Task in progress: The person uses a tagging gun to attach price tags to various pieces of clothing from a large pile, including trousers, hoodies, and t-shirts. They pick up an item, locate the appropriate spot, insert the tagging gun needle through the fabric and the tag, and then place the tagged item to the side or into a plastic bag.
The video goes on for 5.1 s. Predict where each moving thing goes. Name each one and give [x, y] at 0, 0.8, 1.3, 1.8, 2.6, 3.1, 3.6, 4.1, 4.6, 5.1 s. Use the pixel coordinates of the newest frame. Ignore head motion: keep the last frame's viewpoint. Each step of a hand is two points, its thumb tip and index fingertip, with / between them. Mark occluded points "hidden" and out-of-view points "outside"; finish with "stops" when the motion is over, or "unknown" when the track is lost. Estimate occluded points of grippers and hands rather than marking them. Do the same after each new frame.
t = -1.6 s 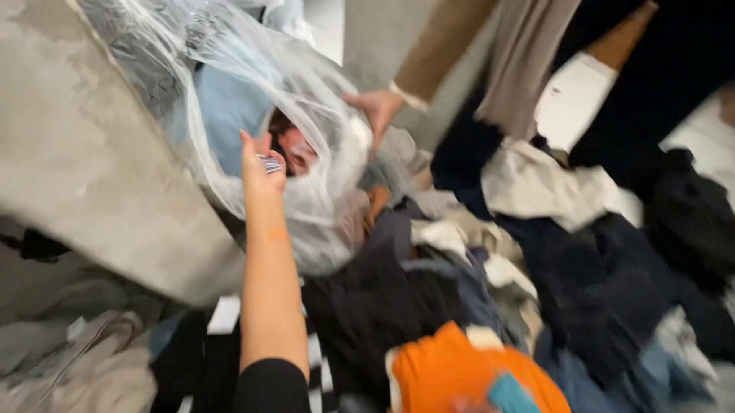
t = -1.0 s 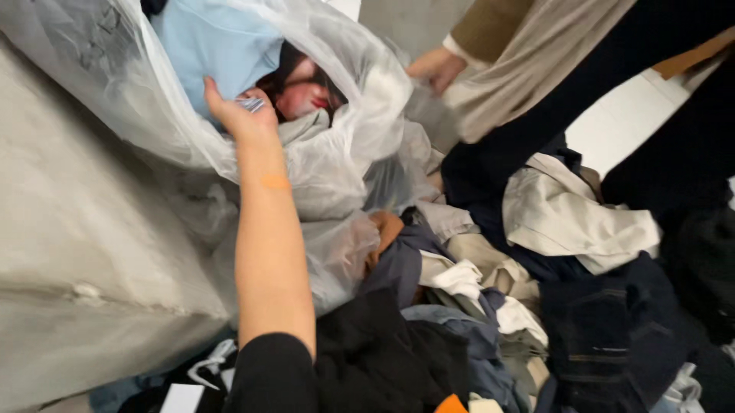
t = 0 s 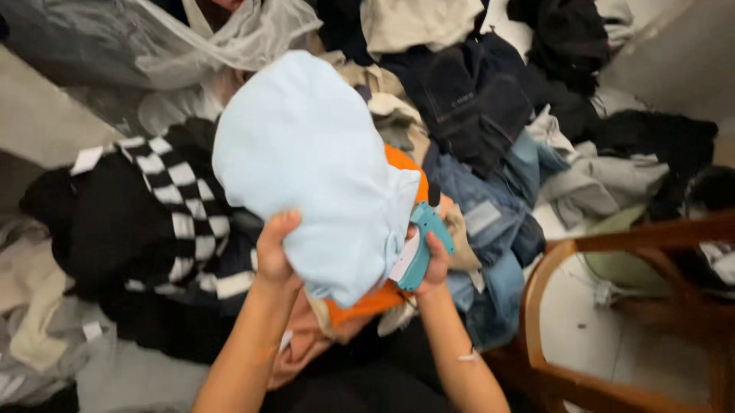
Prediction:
light blue hoodie: [312, 172] [315, 275] [320, 283] [322, 265] [333, 239] [334, 240] [326, 233] [335, 242] [328, 247] [339, 245]
teal tagging gun: [420, 243] [437, 360] [430, 352] [432, 322] [428, 229] [414, 279] [422, 269] [431, 273] [427, 278] [444, 277]
stack of white price tags: hidden hidden [261, 263] [302, 289] [268, 265] [311, 254] [346, 266] [302, 262] [359, 260] [313, 220]
left hand: [294, 203]/[316, 193] [369, 303]/[356, 266] [292, 246]/[283, 243] [319, 271]/[306, 261] [295, 247]/[269, 228] [318, 211]/[328, 222] [373, 268]/[368, 245] [299, 219]/[311, 221] [388, 263]/[383, 257] [332, 225]/[332, 211]
right hand: [430, 231]/[411, 230] [438, 351]/[425, 344] [413, 349]/[400, 324] [396, 306]/[411, 286] [406, 235]/[430, 219] [369, 272]/[387, 257] [386, 258]/[401, 245] [398, 263]/[413, 247] [392, 272]/[408, 254] [405, 268]/[426, 251]

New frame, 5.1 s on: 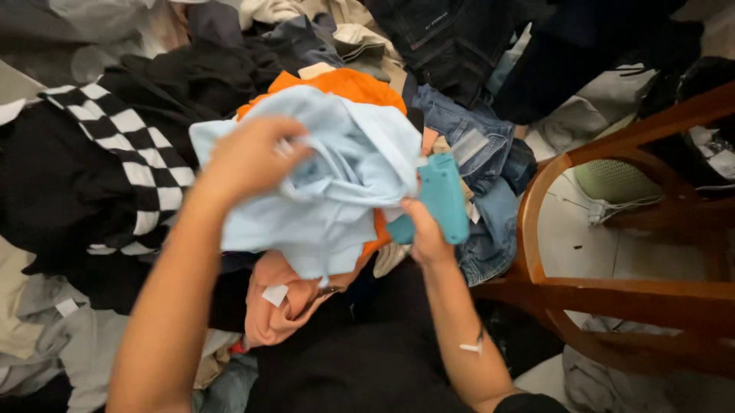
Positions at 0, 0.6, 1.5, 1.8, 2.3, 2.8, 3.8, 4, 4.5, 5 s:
light blue hoodie: [319, 178] [328, 157] [319, 150] stops
teal tagging gun: [438, 201] [466, 192] [359, 230] [355, 229] [358, 235] [354, 226] [401, 260] [397, 252] [403, 251] [403, 252]
stack of white price tags: [285, 147] [274, 176] [321, 203] [320, 201] [329, 212] [326, 208] [320, 201] [326, 200] [330, 208] [342, 229]
single white price tag: hidden hidden hidden hidden hidden hidden [346, 195] [352, 190] [360, 189] [367, 201]
left hand: [306, 149]/[305, 137] [309, 170]/[300, 148] [327, 207]/[313, 147] [317, 211]/[303, 154] [315, 212]/[318, 153] [323, 196]/[338, 175] [346, 195]/[315, 177] [351, 194]/[326, 179] [354, 201]/[328, 187] [360, 211]/[351, 214]
right hand: [395, 197]/[416, 177] [427, 183]/[450, 172] [327, 250]/[340, 196] [326, 246]/[339, 195] [339, 218]/[342, 197] [352, 197]/[350, 195] [364, 275]/[357, 268] [362, 265]/[357, 257] [367, 263]/[363, 255] [367, 260]/[361, 255]

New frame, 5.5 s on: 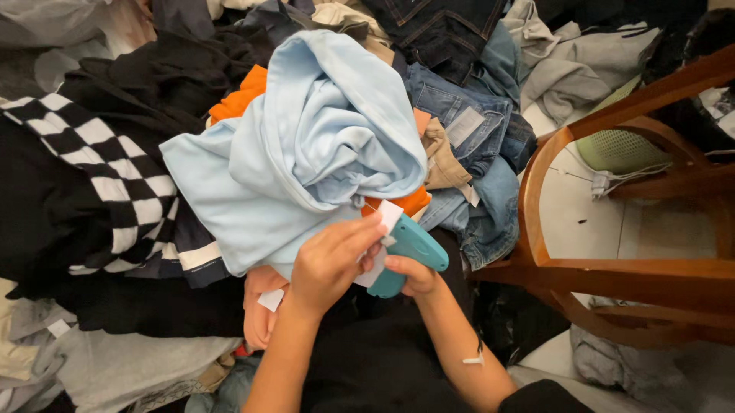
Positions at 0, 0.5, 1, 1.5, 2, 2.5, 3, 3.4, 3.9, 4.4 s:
light blue hoodie: [301, 145] [315, 150] [286, 122] [291, 156] [282, 155] [273, 142] [271, 138] [269, 137] [271, 137] [275, 140]
teal tagging gun: [408, 247] [417, 213] [427, 146] [417, 178] [398, 129] [437, 180] [358, 228] [353, 218] [353, 215] [351, 206]
stack of white price tags: hidden hidden hidden [178, 141] [232, 167] [232, 197] [253, 192] [258, 199] [262, 201] hidden
single white price tag: [388, 217] [394, 178] [408, 67] [416, 127] [403, 73] [440, 125] [332, 198] [331, 195] [328, 196] [324, 190]
left hand: [372, 245]/[382, 229] [322, 128]/[309, 130] [189, 79]/[160, 42] [251, 147]/[201, 93] [248, 174]/[233, 139] [280, 180]/[269, 153] [276, 161]/[278, 165] [275, 166]/[279, 168] [277, 168]/[282, 168] [275, 185]/[295, 172]
right hand: [380, 261]/[371, 250] [377, 216]/[379, 202] [363, 161]/[390, 127] [379, 185]/[393, 166] [382, 115]/[391, 111] [396, 159]/[405, 150] [308, 247]/[312, 236] [310, 238]/[314, 230] [310, 239]/[314, 229] [336, 235]/[325, 219]

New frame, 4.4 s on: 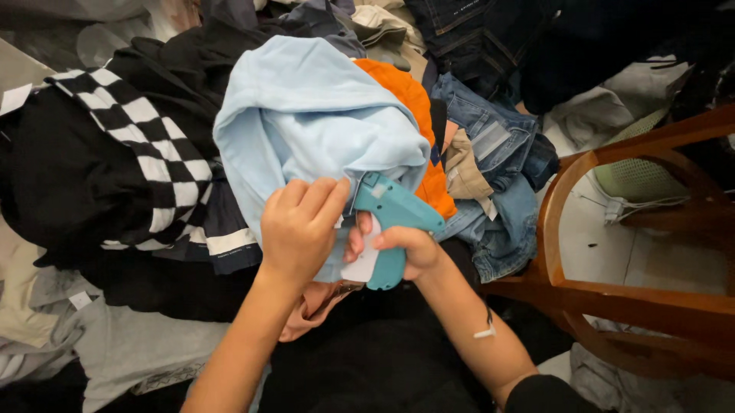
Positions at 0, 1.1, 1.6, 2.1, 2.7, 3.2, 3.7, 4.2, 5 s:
light blue hoodie: [319, 147] [320, 149] [322, 153] [317, 153] [306, 161] [104, 241] [141, 271] stops
teal tagging gun: [390, 220] [399, 226] [407, 220] [420, 229] [382, 168] [189, 186] [471, 159] [494, 175] [344, 277]
stack of white price tags: hidden [337, 222] [353, 229] [342, 205] [263, 209] [15, 318] [199, 261] [293, 231] hidden
single white price tag: [354, 197] [358, 204] hidden hidden [328, 191] [111, 211] [104, 282] stops
orange printed t-shirt: [408, 115] [408, 115] [408, 115] [408, 115] [408, 115] [408, 115] [331, 154] [371, 163] [386, 134]
left hand: [326, 196]/[345, 185] [343, 191]/[350, 180] [340, 209]/[363, 193] [345, 178]/[345, 184] [291, 190]/[272, 191] [53, 264]/[9, 274] [413, 210]/[407, 166] [307, 218]/[304, 212] [321, 228]/[339, 210]
right hand: [373, 248]/[363, 230] [431, 216]/[362, 216] [395, 220]/[385, 246] [405, 238]/[386, 246] [347, 185]/[365, 163] [161, 234]/[176, 218] [430, 153]/[453, 159] [471, 174]/[456, 165] [335, 307]/[326, 266]

